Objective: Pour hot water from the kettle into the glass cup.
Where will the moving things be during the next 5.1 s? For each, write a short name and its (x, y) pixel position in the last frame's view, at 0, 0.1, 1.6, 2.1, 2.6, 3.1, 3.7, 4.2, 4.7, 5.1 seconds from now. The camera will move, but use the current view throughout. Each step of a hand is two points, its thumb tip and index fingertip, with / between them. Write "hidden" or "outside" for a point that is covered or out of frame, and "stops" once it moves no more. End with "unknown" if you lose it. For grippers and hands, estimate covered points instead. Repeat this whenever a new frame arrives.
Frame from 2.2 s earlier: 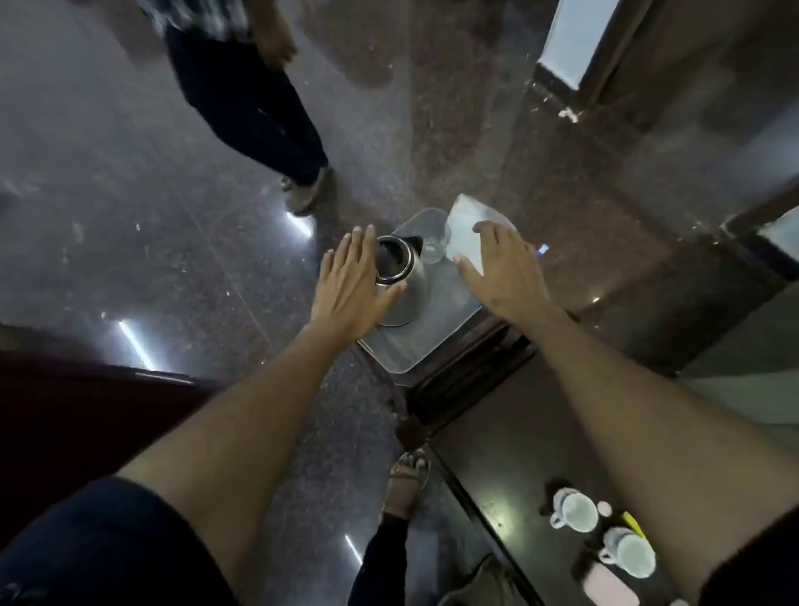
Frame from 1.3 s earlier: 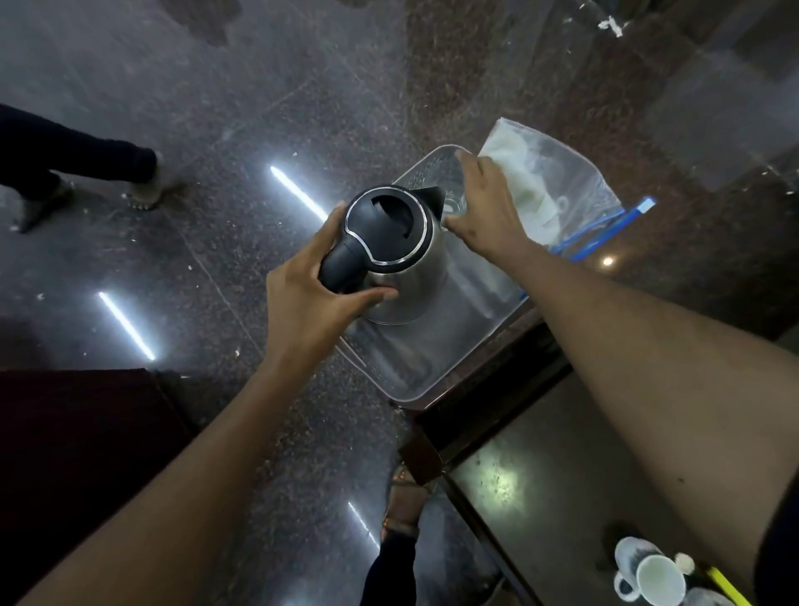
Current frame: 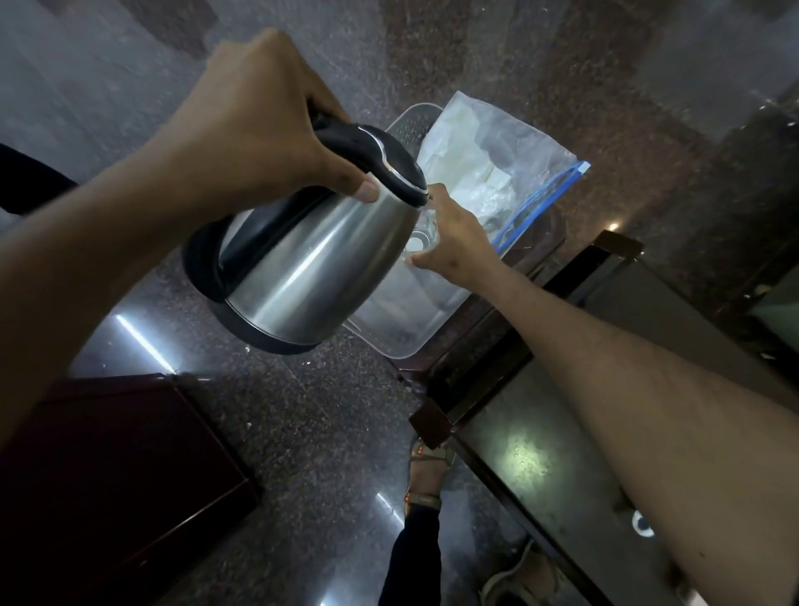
steel electric kettle with black handle: (318, 244) (313, 249) (312, 259) (312, 263) (307, 266) (307, 269) (309, 272) (310, 277) (327, 231) (382, 204)
clear drinking glass: (422, 235) (423, 235) (428, 230) (429, 229) (427, 229) (427, 229) (429, 229) (426, 227) (449, 195) (476, 195)
left hand: (386, 188)/(364, 145) (388, 193)/(363, 155) (410, 212)/(365, 180) (413, 217)/(363, 183) (410, 218)/(359, 182) (409, 220)/(361, 187) (411, 220)/(368, 186) (397, 220)/(362, 192) (390, 161)/(349, 125) (385, 161)/(356, 146)
right hand: (408, 260)/(422, 204) (409, 261)/(422, 206) (408, 260)/(422, 206) (408, 261)/(423, 205) (404, 261)/(421, 204) (407, 261)/(421, 204) (407, 263)/(422, 206) (406, 262)/(421, 202) (424, 224)/(458, 166) (452, 225)/(494, 165)

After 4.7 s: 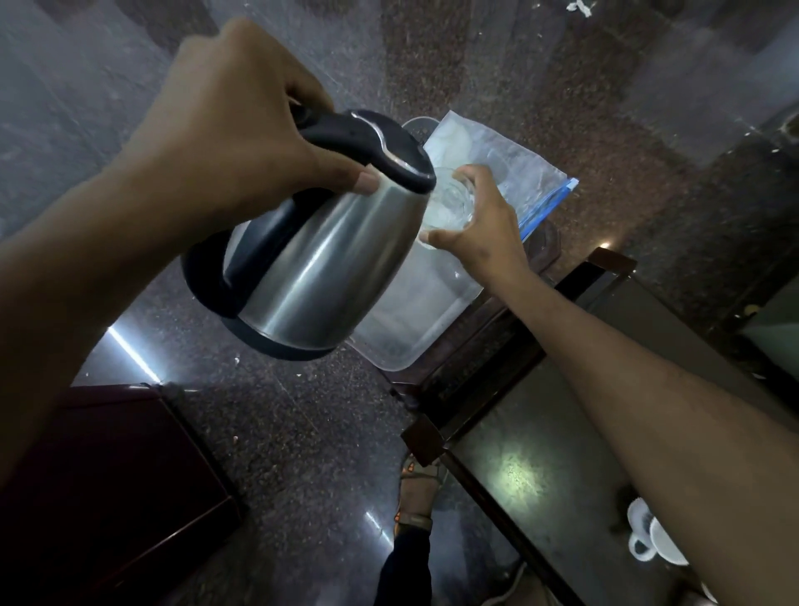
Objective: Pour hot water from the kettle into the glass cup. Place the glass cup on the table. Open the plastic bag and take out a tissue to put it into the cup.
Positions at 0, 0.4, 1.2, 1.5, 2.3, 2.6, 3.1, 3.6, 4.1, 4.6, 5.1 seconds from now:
steel electric kettle with black handle: (322, 240) (379, 214) (344, 237) stops
clear drinking glass: (447, 206) (474, 207) (496, 219) (553, 216) outside outside outside stops
clear plastic bag with blue zipper: (506, 169) (506, 169) (506, 169) (506, 169) (506, 169) (506, 169) (506, 169) (506, 169) (506, 169) (473, 182) (506, 160)
left hand: (389, 167)/(349, 132) (384, 169)/(355, 154) (371, 243)/(292, 167) (527, 284)/(491, 182) outside outside outside (770, 498)/outside (654, 301)/(677, 214) (494, 236)/(481, 179) (532, 199)/(521, 183)
right hand: (421, 235)/(456, 178) (449, 237)/(492, 178) (472, 252)/(511, 192) (521, 252)/(572, 178) outside outside outside outside (772, 327)/outside (527, 204)/(553, 193) (560, 150)/(566, 152)

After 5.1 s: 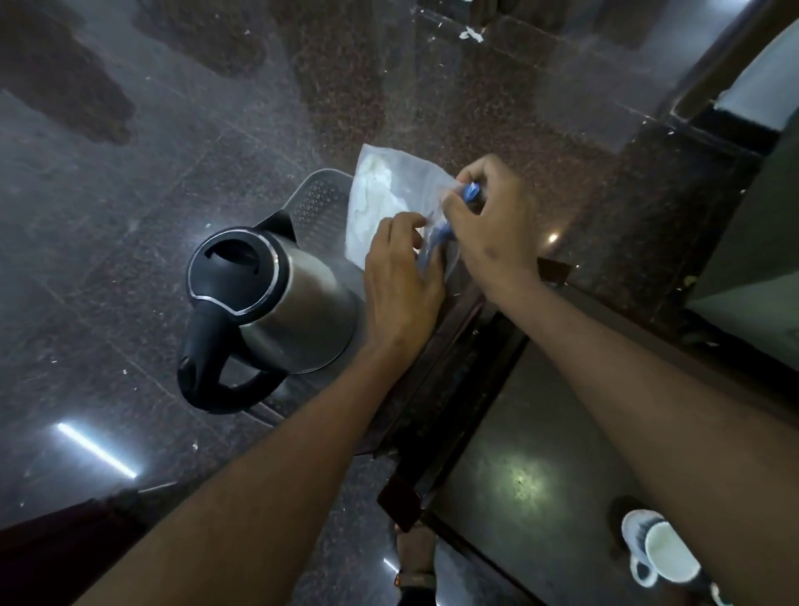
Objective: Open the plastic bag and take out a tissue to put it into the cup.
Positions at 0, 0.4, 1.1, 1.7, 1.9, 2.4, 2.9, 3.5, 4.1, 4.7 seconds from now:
clear plastic bag with blue zipper: (402, 206) (532, 234) (593, 396) (608, 402) (600, 402) (594, 400) (591, 404) (604, 416) (648, 408) (620, 406)
white tissue: hidden hidden hidden hidden hidden hidden (633, 422) (727, 471) (759, 508) outside
left hand: (436, 241)/(423, 227) (578, 273)/(577, 281) (636, 421)/(636, 438) (658, 405)/(655, 413) (576, 386)/(568, 355) (537, 391)/(541, 372) (523, 392)/(531, 373) (554, 396)/(551, 360) (673, 449)/(704, 413) (671, 446)/(659, 399)
right hand: (449, 190)/(455, 191) (629, 225)/(633, 227) (670, 423)/(692, 415) (661, 436)/(661, 432) (667, 437)/(664, 430) (640, 424)/(647, 429) (656, 434)/(672, 446) (781, 483)/(761, 463) outside outside

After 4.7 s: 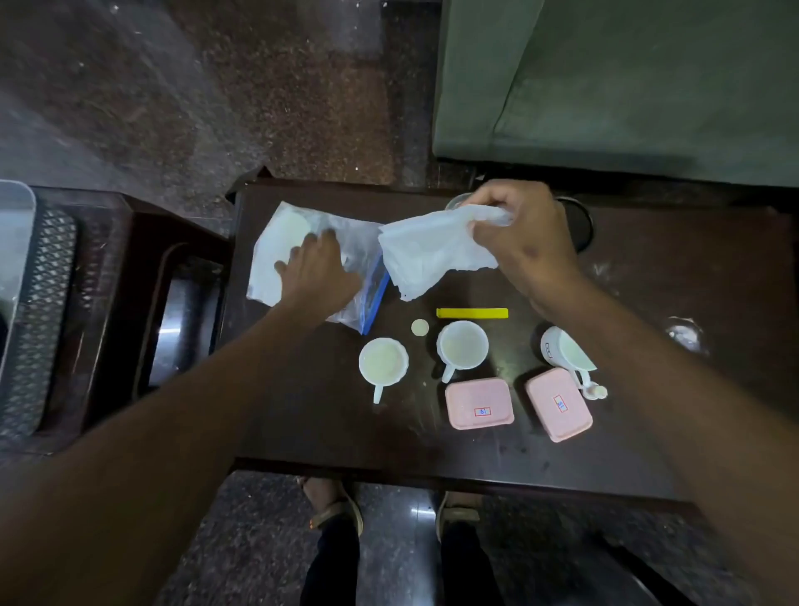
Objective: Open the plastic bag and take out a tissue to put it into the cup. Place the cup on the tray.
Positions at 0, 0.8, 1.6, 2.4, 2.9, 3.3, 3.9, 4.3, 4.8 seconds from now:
clear plastic bag with blue zipper: (320, 265) (325, 262) (325, 262) (325, 262) (333, 256) (327, 266) (317, 253) stops
white tissue: (434, 247) (610, 216) (583, 220) stops
small white teacup: (383, 362) (383, 362) (383, 362) (383, 362) (383, 362) (383, 362) (383, 362) (383, 362) (389, 344)
left hand: (343, 274)/(329, 240) (548, 219)/(559, 198) (489, 237)/(502, 207) (329, 343)/(341, 271) (304, 274)/(286, 229) (299, 278)/(277, 234) (348, 398)/(357, 323) (368, 384)/(389, 324) (360, 372)/(382, 318)
right hand: (485, 231)/(463, 221) (667, 206)/(629, 198) (649, 243)/(661, 216) (482, 349)/(465, 307) (313, 287)/(310, 233) (342, 284)/(342, 230) (503, 364)/(485, 302) (469, 381)/(462, 314) (450, 365)/(454, 313)

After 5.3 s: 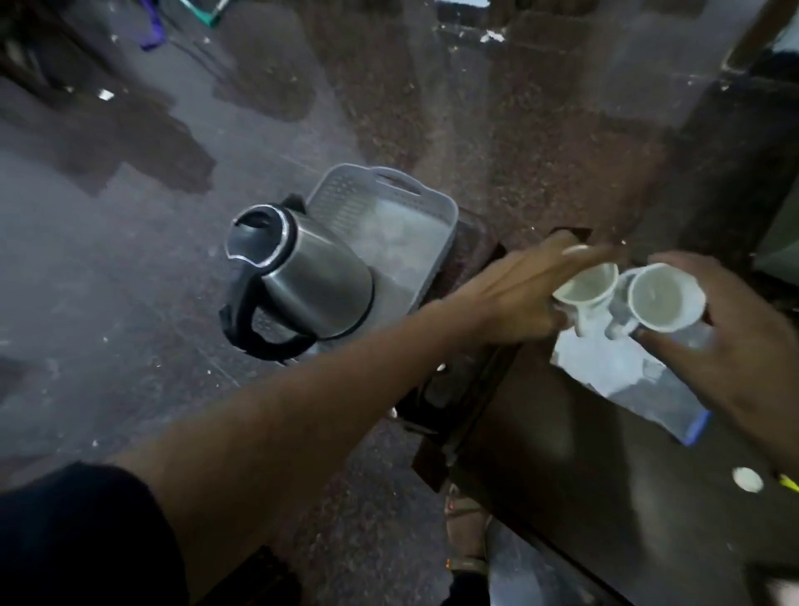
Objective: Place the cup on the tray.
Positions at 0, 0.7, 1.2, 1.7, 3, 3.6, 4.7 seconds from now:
small white teacup: (587, 287) (353, 159) (349, 184) (345, 206) stops
small white teacup: (659, 299) (382, 190) (381, 219) stops
taller white mug: hidden hidden hidden hidden outside outside (417, 224)
left hand: (570, 306)/(605, 236) (350, 174)/(352, 141) unknown
right hand: (626, 322)/(644, 266) (371, 210)/(371, 172) (375, 240)/(382, 202) (390, 229)/(383, 167) outside outside (417, 245)/(425, 198)

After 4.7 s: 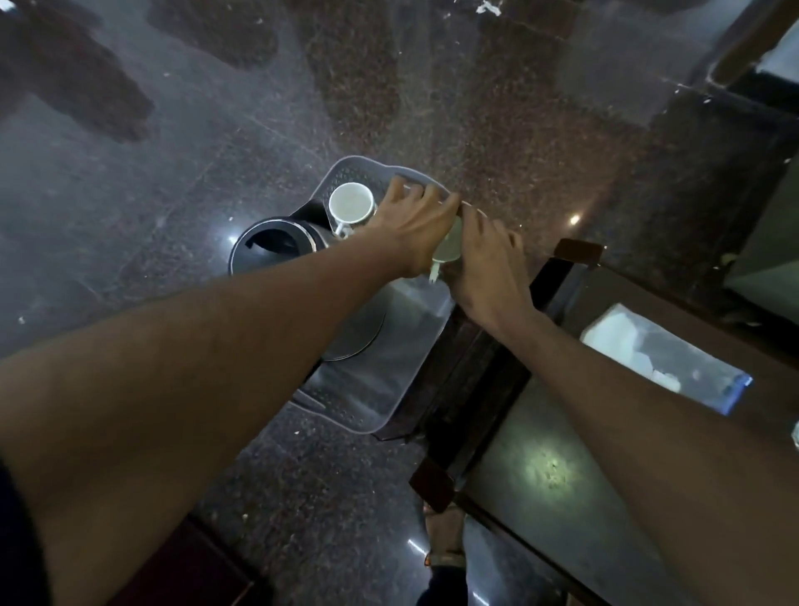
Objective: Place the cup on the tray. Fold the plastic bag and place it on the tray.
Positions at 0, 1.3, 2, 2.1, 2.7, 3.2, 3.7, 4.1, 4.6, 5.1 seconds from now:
clear plastic bag with blue zipper: (665, 359) (665, 359) (665, 359) (665, 359) (665, 359) (599, 403) (584, 400) (595, 405) (597, 410) (583, 436)
taller white mug: (447, 241) hidden hidden (463, 267) stops
small pink lidded box: outside outside outside outside (772, 600) stops
left hand: (420, 256)/(440, 199) outside/(750, 551) outside outside/(783, 596) (701, 558)/(708, 503) (616, 506)/(593, 456) (586, 441)/(544, 402) (597, 452)/(549, 412) (601, 461)/(549, 417) (573, 449)/(551, 403)
right hand: (445, 265)/(459, 212) outside outside outside (752, 517)/(750, 467) (638, 428)/(601, 387) (601, 390)/(593, 347) (664, 367)/(678, 332) (654, 394)/(658, 382) (626, 436)/(614, 415)

